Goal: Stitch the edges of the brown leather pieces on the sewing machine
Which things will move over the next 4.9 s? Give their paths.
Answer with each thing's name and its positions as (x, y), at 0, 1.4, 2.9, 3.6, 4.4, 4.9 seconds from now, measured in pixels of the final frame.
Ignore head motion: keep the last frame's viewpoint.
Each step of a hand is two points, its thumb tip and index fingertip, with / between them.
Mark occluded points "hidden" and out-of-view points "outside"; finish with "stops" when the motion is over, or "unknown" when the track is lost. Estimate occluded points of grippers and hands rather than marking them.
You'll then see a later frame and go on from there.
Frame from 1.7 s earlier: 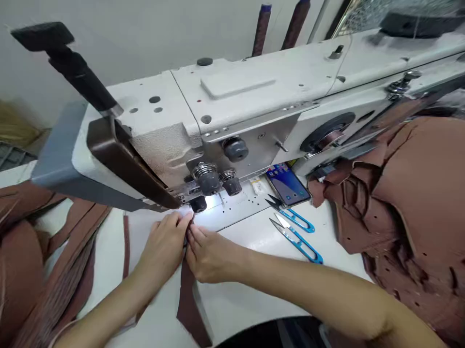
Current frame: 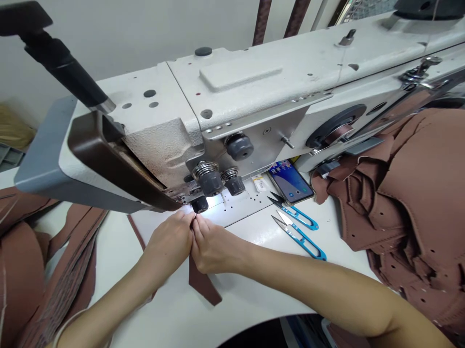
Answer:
brown leather panel with pale backing: (156, 237) (170, 225) (167, 232) (150, 189) (145, 188) (117, 251)
left hand: (186, 226)/(194, 229) (187, 232)/(192, 227) (180, 217)/(184, 218) (192, 223)/(193, 218) (165, 215)/(175, 205) unknown
right hand: (193, 243)/(190, 231) (175, 286)/(185, 245) (193, 244)/(183, 224) (191, 246)/(172, 236) (192, 253)/(169, 250) (193, 258)/(171, 255)

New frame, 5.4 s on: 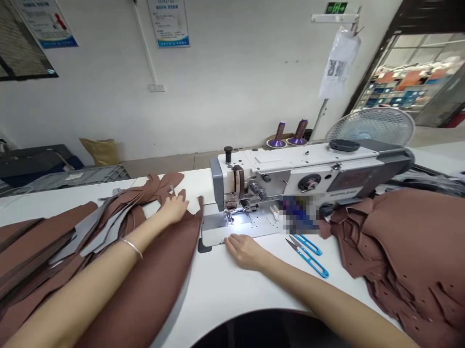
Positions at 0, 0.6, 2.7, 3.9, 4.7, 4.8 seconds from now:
brown leather panel with pale backing: (156, 280) (161, 283) (183, 301) (209, 293) (218, 278) (219, 278)
curved leather strip with grey backing: hidden hidden outside (185, 280) (195, 265) (196, 264)
left hand: (186, 210)/(191, 207) (203, 284)/(202, 255) (177, 247)/(177, 254) (210, 241)/(217, 228) (218, 237)/(227, 224) (219, 237)/(227, 223)
right hand: (232, 246)/(225, 242) (197, 249)/(193, 240) (206, 257)/(195, 254) (219, 254)/(217, 249) (233, 243)/(230, 242) (233, 242)/(231, 242)

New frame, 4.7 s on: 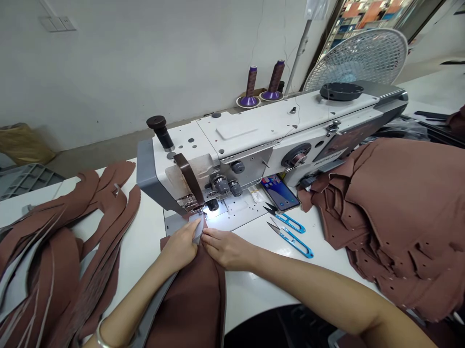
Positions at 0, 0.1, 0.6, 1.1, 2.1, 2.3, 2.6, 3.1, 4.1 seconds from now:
brown leather panel with pale backing: (193, 302) (193, 301) (194, 300) (201, 307) (200, 298) (201, 301) (197, 305) (191, 295) (193, 288)
curved leather strip with grey backing: (158, 298) (160, 296) (161, 296) (154, 290) (168, 279) (172, 282) (179, 291) (184, 299) (184, 296)
left hand: (189, 243)/(199, 220) (189, 243)/(199, 219) (191, 242)/(200, 218) (192, 238)/(197, 223) (200, 235)/(201, 222) (200, 236)/(201, 223) (198, 246)/(201, 230) (202, 241)/(208, 231) (200, 237)/(205, 223)
right hand: (207, 251)/(204, 247) (207, 250)/(205, 246) (207, 250)/(205, 245) (206, 247)/(206, 242) (207, 249)/(205, 243) (208, 251)/(206, 246) (208, 263)/(204, 253) (208, 262)/(205, 256) (208, 257)/(205, 251)

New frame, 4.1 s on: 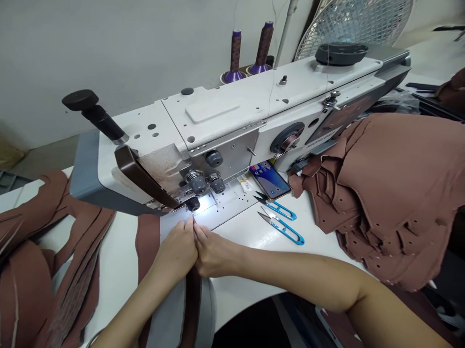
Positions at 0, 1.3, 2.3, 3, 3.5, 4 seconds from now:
brown leather panel with pale backing: (182, 290) (179, 290) (174, 297) (168, 285) (163, 269) (149, 252)
curved leather strip with grey backing: (171, 300) (169, 289) (169, 231) (170, 222) (169, 219) (176, 216)
left hand: (186, 235)/(192, 219) (182, 236)/(190, 217) (182, 239)/(190, 223) (177, 234)/(190, 222) (182, 228)/(192, 222) (178, 230)/(190, 219)
right hand: (196, 255)/(193, 248) (195, 249)/(193, 245) (194, 252)/(193, 243) (193, 246)/(192, 238) (192, 242)/(188, 232) (196, 248)/(192, 241)

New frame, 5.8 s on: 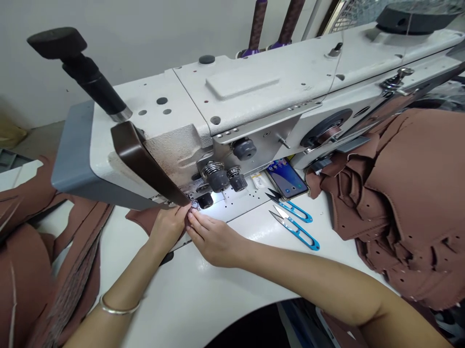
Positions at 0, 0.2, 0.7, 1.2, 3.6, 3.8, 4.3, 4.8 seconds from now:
brown leather panel with pale backing: (145, 218) (145, 217) (140, 215) (138, 199) outside outside (52, 337) (68, 339)
curved leather strip with grey backing: hidden hidden hidden (125, 171) (137, 340) (142, 311) (108, 315) (109, 337)
left hand: (185, 211)/(190, 207) (185, 206)/(185, 210) (180, 204)/(185, 203) (188, 203)/(194, 196) outside outside outside outside
right hand: (196, 238)/(187, 226) (195, 240)/(188, 228) (197, 241)/(187, 230) (202, 239)/(185, 234) outside outside outside outside

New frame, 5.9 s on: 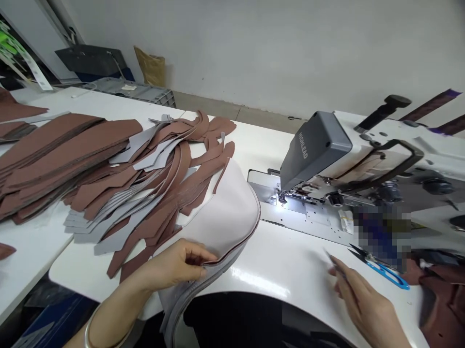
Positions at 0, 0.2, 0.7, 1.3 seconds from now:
curved leather strip with grey backing: (211, 274) (207, 280) (202, 291) (202, 293)
blue thread snips with silver blades: (339, 270) (255, 277) (231, 272) (232, 275)
left hand: (209, 273)/(219, 260) (216, 275)/(226, 266) (219, 278)/(229, 274) (213, 279)/(229, 278)
right hand: (335, 275)/(326, 256) (262, 282)/(255, 258) (239, 274)/(236, 274) (238, 280)/(239, 277)

